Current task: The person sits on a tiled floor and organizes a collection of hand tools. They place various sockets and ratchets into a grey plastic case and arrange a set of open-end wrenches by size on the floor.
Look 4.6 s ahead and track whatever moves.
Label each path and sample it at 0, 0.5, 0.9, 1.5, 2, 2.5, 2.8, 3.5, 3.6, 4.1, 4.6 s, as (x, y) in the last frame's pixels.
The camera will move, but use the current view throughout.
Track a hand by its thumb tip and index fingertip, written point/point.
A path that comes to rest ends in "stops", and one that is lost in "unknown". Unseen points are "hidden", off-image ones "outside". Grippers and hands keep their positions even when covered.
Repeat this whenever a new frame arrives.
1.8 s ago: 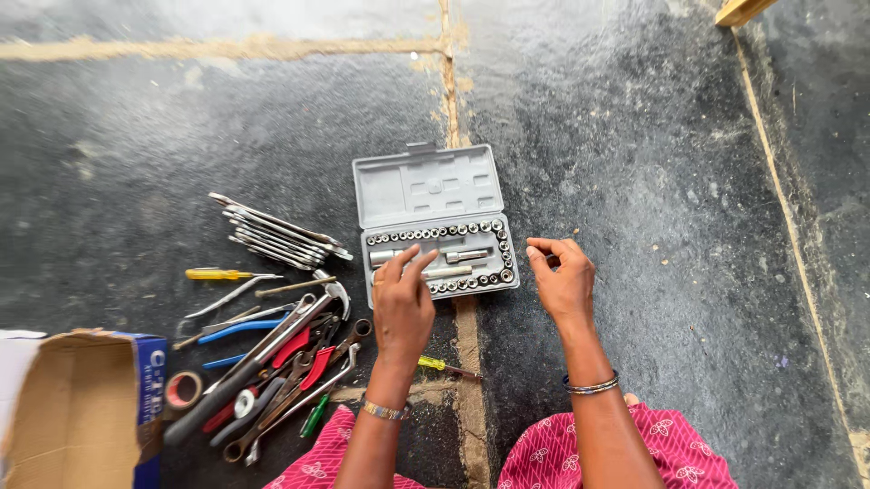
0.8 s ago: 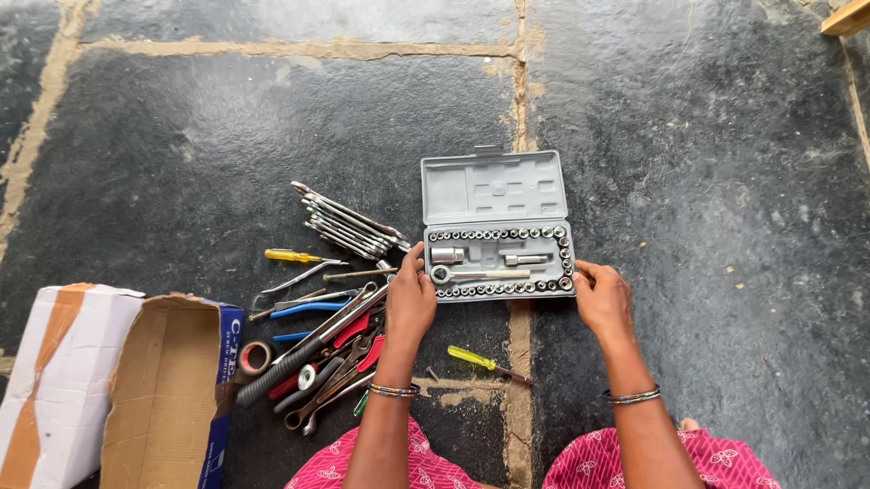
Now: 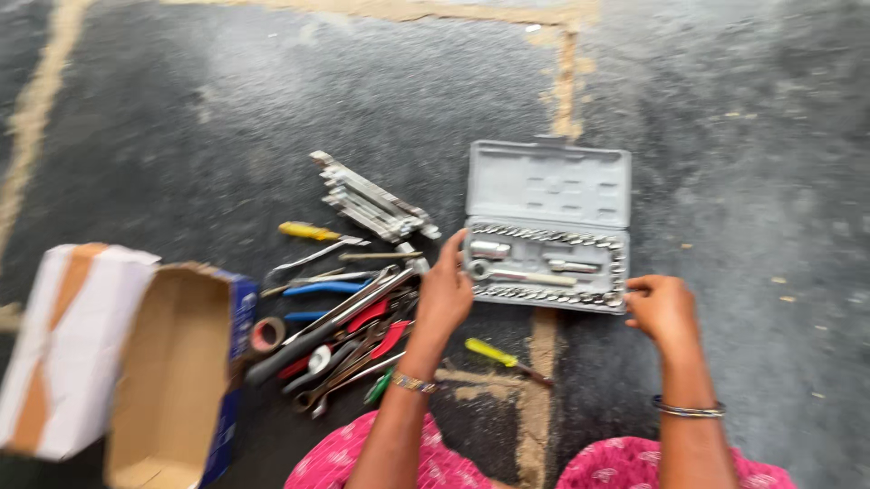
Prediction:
left hand: (461, 274)/(460, 228) (475, 266)/(477, 225) (481, 269)/(487, 229) (481, 268)/(488, 229) (481, 269)/(489, 230) (496, 278)/(514, 251) (472, 269)/(469, 238) (476, 278)/(455, 241) (472, 275)/(456, 240) (471, 271)/(476, 250) (477, 275)/(465, 247)
right hand: (629, 296)/(628, 284) (614, 293)/(617, 284) (593, 302)/(590, 288) (593, 296)/(582, 287) (607, 292)/(600, 282) (588, 294)/(583, 284) (633, 271)/(642, 263) (637, 268)/(633, 271) (637, 267)/(632, 270) (641, 261)/(627, 269) (638, 259)/(630, 267)

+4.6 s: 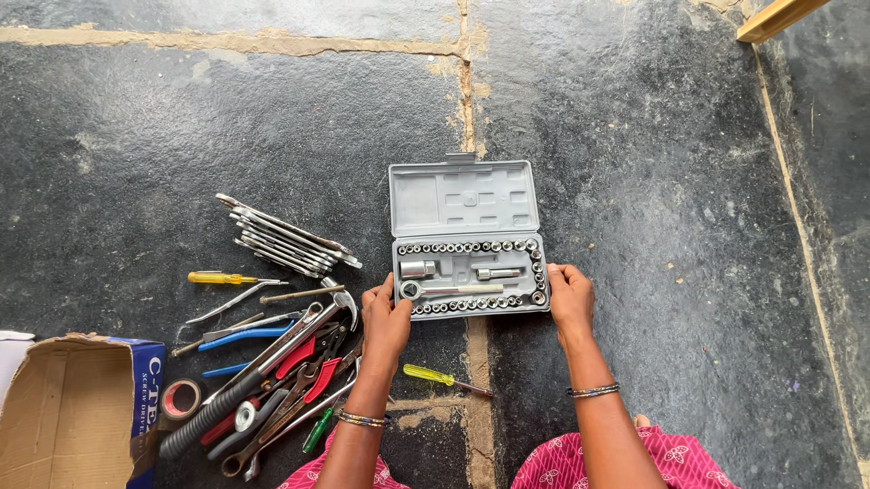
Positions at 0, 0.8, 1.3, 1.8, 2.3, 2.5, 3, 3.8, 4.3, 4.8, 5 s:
grey plastic socket set case: (466, 238) (467, 237) (467, 238) (467, 238) (465, 239) (469, 240) (467, 240) (468, 240) (483, 254) (467, 258) (451, 262)
left hand: (405, 301)/(390, 274) (404, 300)/(388, 273) (404, 301)/(389, 273) (403, 302)/(389, 274) (405, 305)/(391, 273) (406, 307)/(395, 272) (404, 303)/(396, 275) (407, 308)/(393, 275) (424, 317)/(389, 279) (430, 323)/(387, 279) (460, 346)/(417, 290)
right hand: (551, 265)/(546, 273) (548, 266)/(546, 271) (548, 266)/(545, 271) (546, 267)/(545, 270) (543, 265)/(543, 271) (547, 261)/(543, 275) (551, 262)/(544, 276) (550, 262)/(543, 272) (565, 275)/(562, 279) (535, 297)/(541, 296) (494, 287)/(503, 275)

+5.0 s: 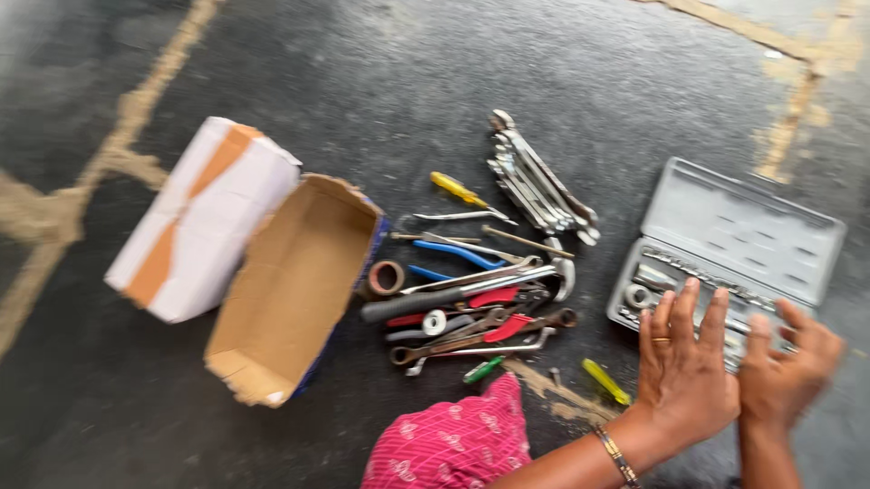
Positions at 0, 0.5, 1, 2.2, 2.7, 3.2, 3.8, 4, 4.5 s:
claw hammer with black grip: (466, 291) (466, 291) (473, 298) (481, 288) (477, 271) (479, 269) (483, 278) (476, 281) (486, 282)
set of open-end wrenches: (537, 181) (537, 181) (537, 181) (537, 181) (537, 181) (537, 181) (537, 181) (537, 181) (559, 184)
red-handled cutting pliers: (506, 311) (506, 311) (506, 311) (506, 311) (508, 331) (530, 307) (551, 316) stops
left hand: (726, 373)/(713, 295) (664, 319)/(646, 294) (471, 315)/(478, 275) (461, 301)/(472, 276) (455, 284)/(464, 259) (462, 282)/(468, 255) (341, 314)/(326, 288) (403, 311)/(387, 266) (428, 292)/(439, 268)
right hand: (761, 327)/(779, 320) (712, 325)/(722, 309) (566, 390)/(565, 369) (562, 305)/(562, 282) (507, 338)/(511, 317) (531, 298)/(534, 288) (524, 251)/(517, 249) (557, 226)/(557, 215) (602, 208)/(606, 203)

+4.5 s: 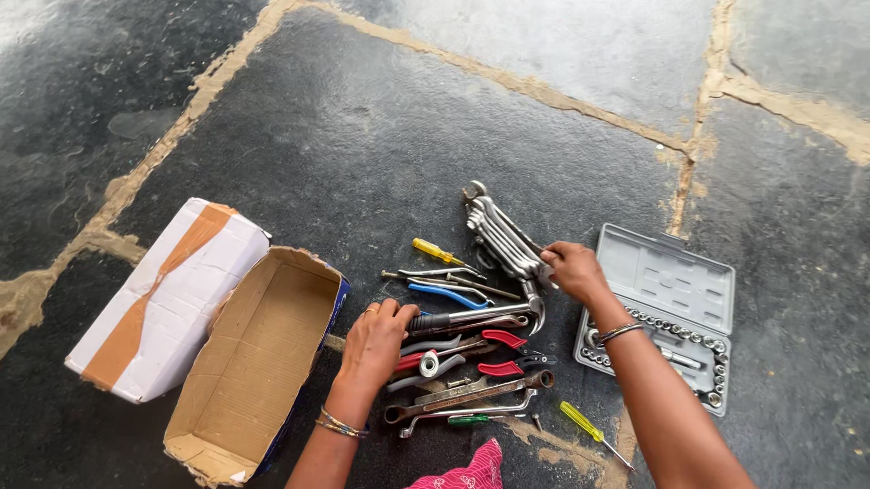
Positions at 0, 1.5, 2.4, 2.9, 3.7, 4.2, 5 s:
grey plastic socket set case: (662, 312) (662, 312) (662, 312) (662, 312) (656, 297) (661, 297) (784, 235)
claw hammer with black grip: (455, 319) (480, 310) stops
set of open-end wrenches: (506, 236) (527, 238) stops
rusty ring spanner: (469, 397) (469, 397) (495, 416) (507, 401) stops
left hand: (402, 333)/(412, 310) (461, 366)/(466, 353) (448, 370)/(448, 350) (578, 311)/(562, 289) (591, 280)/(580, 275) (587, 275)/(579, 272) (691, 203)/(675, 202)
right hand: (543, 254)/(545, 250) (597, 437)/(601, 386) (589, 395)/(586, 398) (698, 345)/(700, 336) (715, 302)/(716, 312) (727, 299)/(723, 299) outside

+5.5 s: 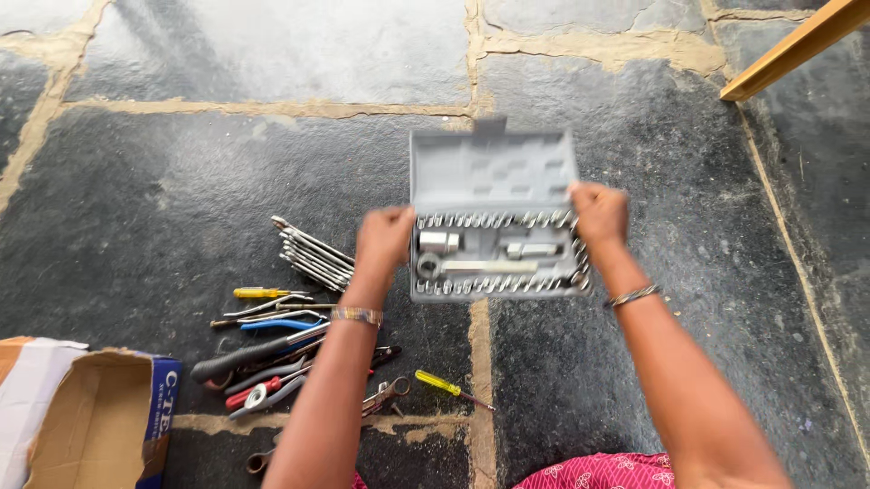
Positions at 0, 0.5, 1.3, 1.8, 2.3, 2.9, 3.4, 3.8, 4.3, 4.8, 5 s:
grey plastic socket set case: (496, 212) (488, 251) (485, 254) stops
claw hammer with black grip: (279, 346) (279, 346) (279, 346) (279, 346) (279, 346) (279, 346) (279, 346) (279, 346) (301, 308) (294, 293) (292, 326)
rusty ring spanner: (377, 399) (377, 399) (377, 399) (377, 399) (377, 399) (377, 399) (332, 360) (293, 355) (219, 329) stops
silver offset ring spanner: (324, 432) (324, 432) (324, 432) (324, 432) (324, 432) (324, 432) (324, 432) (349, 376) stops
left hand: (411, 211)/(409, 212) (421, 251)/(420, 253) (420, 259)/(419, 256) (349, 322)/(340, 299) (320, 334)/(312, 313) (311, 367)/(313, 336) (284, 354)/(292, 347) (272, 366)/(279, 356) (236, 354)/(230, 334) (256, 345)/(233, 317) (260, 341)/(235, 310)
right hand: (574, 189)/(573, 200) (549, 231)/(550, 232) (543, 238)/(547, 233) (514, 268)/(524, 248) (407, 327)/(405, 312) (371, 337)/(363, 320) (401, 375)/(405, 361) (388, 360)/(388, 351) (328, 312)/(339, 307) (317, 305)/(330, 301) (314, 331)/(321, 321)

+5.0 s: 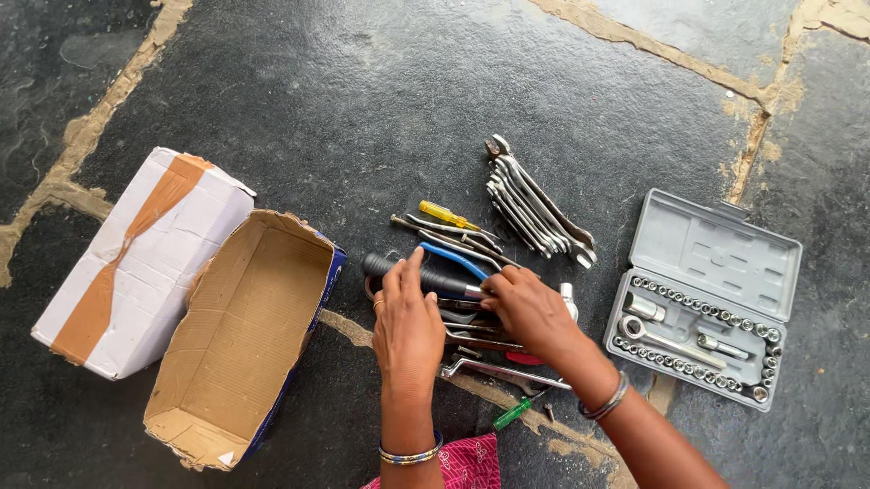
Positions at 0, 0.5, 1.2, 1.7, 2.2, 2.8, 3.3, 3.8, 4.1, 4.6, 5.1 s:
claw hammer with black grip: (465, 289) (462, 284) (462, 284) (462, 284) (462, 284) (511, 198) (472, 255) (476, 255) (476, 254) (429, 247) (429, 247)
set of open-end wrenches: (536, 202) (522, 200) (567, 206) (542, 206) stops
left hand: (432, 296)/(414, 250) (435, 299)/(428, 264) (436, 298)/(431, 267) (431, 294)/(429, 267) (428, 293)/(430, 268) (415, 272)/(410, 232) (419, 284)/(410, 247) (408, 307)/(405, 277) (423, 304)/(419, 276) (600, 359)/(613, 322) (618, 363)/(623, 321)
right hand: (483, 301)/(489, 290) (542, 218)/(553, 210) (588, 214)/(566, 219) (562, 213)/(571, 211) (518, 257)/(518, 241) (531, 242)/(521, 241) (497, 281)/(503, 263) (529, 291)/(524, 272) (537, 288)/(534, 272) (758, 371)/(758, 356) (792, 380)/(797, 359)

